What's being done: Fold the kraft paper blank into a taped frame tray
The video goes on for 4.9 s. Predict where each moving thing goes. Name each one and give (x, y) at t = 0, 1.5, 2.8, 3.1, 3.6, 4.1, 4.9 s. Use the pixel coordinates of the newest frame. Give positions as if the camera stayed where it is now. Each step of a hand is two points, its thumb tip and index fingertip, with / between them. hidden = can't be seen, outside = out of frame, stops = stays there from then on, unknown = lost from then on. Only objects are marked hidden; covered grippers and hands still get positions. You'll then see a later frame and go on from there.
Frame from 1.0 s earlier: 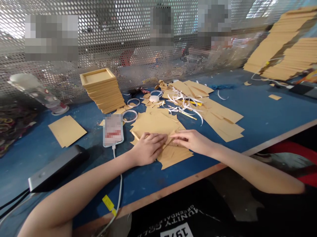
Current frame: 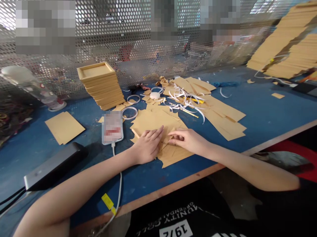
clear plastic stencil ruler: hidden (193, 148) (197, 144) (194, 151) (197, 148) (200, 147) (200, 172)
left hand: (157, 147)/(166, 131) (160, 146)/(171, 134) (164, 148)/(171, 137) (164, 148)/(170, 139) (164, 148)/(171, 137) (164, 148)/(171, 137) (161, 147)/(170, 135)
right hand: (169, 141)/(166, 137) (177, 140)/(179, 139) (178, 134)/(178, 131) (174, 145)/(176, 141) (180, 139)/(183, 138) (181, 135)/(185, 134) (174, 146)/(178, 149)

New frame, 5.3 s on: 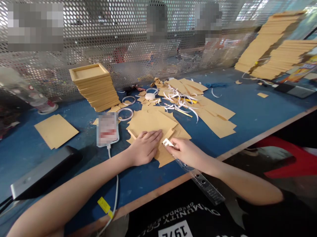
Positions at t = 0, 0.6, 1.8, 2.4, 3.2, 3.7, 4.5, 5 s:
clear plastic stencil ruler: (192, 170) (195, 136) (193, 135) stops
left hand: (157, 148)/(164, 135) (160, 150)/(163, 136) (161, 150)/(159, 151) (158, 149)/(155, 153) (157, 150)/(152, 152) (158, 152)/(157, 146) (159, 153)/(167, 149) (159, 153)/(168, 148)
right hand: (167, 148)/(177, 151) (179, 119)/(183, 121) (167, 145)/(167, 145) (163, 143)/(165, 144) (164, 143)/(167, 143) (164, 143)/(166, 145) (167, 138)/(171, 140) (170, 135)/(173, 137)

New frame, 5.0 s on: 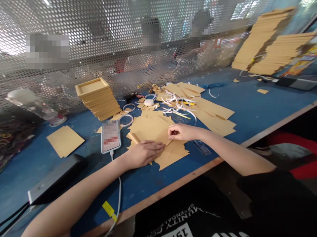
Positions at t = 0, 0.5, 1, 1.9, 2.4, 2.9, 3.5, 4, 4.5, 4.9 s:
clear plastic stencil ruler: (194, 137) (194, 137) (194, 137) (193, 137) (197, 132) (179, 150) (179, 137) (183, 126) (184, 156) (186, 160)
left hand: (159, 156)/(168, 151) (160, 154)/(168, 149) (161, 157)/(169, 149) (160, 152)/(167, 149) (161, 154)/(162, 141) (160, 154)/(155, 155) (161, 154)/(161, 144) (163, 156)/(157, 137) (169, 164)/(153, 132) (170, 167)/(153, 131)
right hand: (169, 139)/(173, 140) (168, 134)/(171, 136) (167, 135)/(171, 134) (180, 129)/(191, 131) (181, 126)/(190, 126) (161, 144)/(168, 142) (163, 137)/(169, 134) (167, 119)/(173, 121) (164, 152)/(169, 152) (164, 157)/(170, 156)

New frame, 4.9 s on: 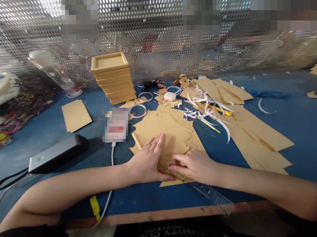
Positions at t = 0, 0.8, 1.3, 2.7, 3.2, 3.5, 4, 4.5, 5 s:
kraft paper tray blank: (160, 138) (160, 137) (161, 135) (166, 127) (176, 112) (171, 138) (168, 136) (166, 130) (165, 130)
clear plastic stencil ruler: (198, 188) (208, 169) (212, 148) (215, 146) stops
left hand: (173, 182)/(165, 133) (172, 167)/(166, 138) (169, 165)/(172, 160) (153, 147)/(165, 146) (159, 164)/(179, 178) (166, 170)/(175, 161) (161, 159)/(160, 156) (160, 148)/(160, 144) (160, 144)/(167, 139)
right hand: (169, 168)/(176, 168) (185, 148)/(195, 153) (197, 127)/(201, 131) (192, 138)/(187, 135) (205, 123)/(208, 120) (187, 164)/(179, 164) (182, 158)/(176, 155) (178, 140)/(176, 138) (175, 136)/(177, 134)

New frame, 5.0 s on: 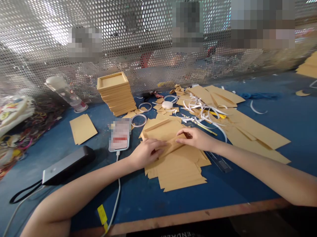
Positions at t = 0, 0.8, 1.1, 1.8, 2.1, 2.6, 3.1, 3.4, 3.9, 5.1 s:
clear plastic stencil ruler: (211, 149) (211, 149) (211, 149) (217, 156) (220, 159) (203, 186) (194, 192) (191, 192) (198, 196) (209, 144)

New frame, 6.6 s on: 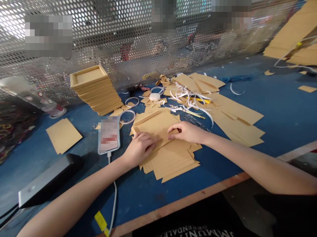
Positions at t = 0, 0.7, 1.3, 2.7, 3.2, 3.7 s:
clear plastic stencil ruler: (201, 129) hidden hidden (205, 143) (196, 180) (190, 192)
left hand: (156, 143)/(161, 140) (156, 147)/(164, 145) stops
right hand: (167, 138)/(168, 136) (169, 137)/(172, 136) (172, 135)/(175, 134) (188, 125)/(188, 118) (175, 152)/(171, 141) (169, 160)/(165, 148)

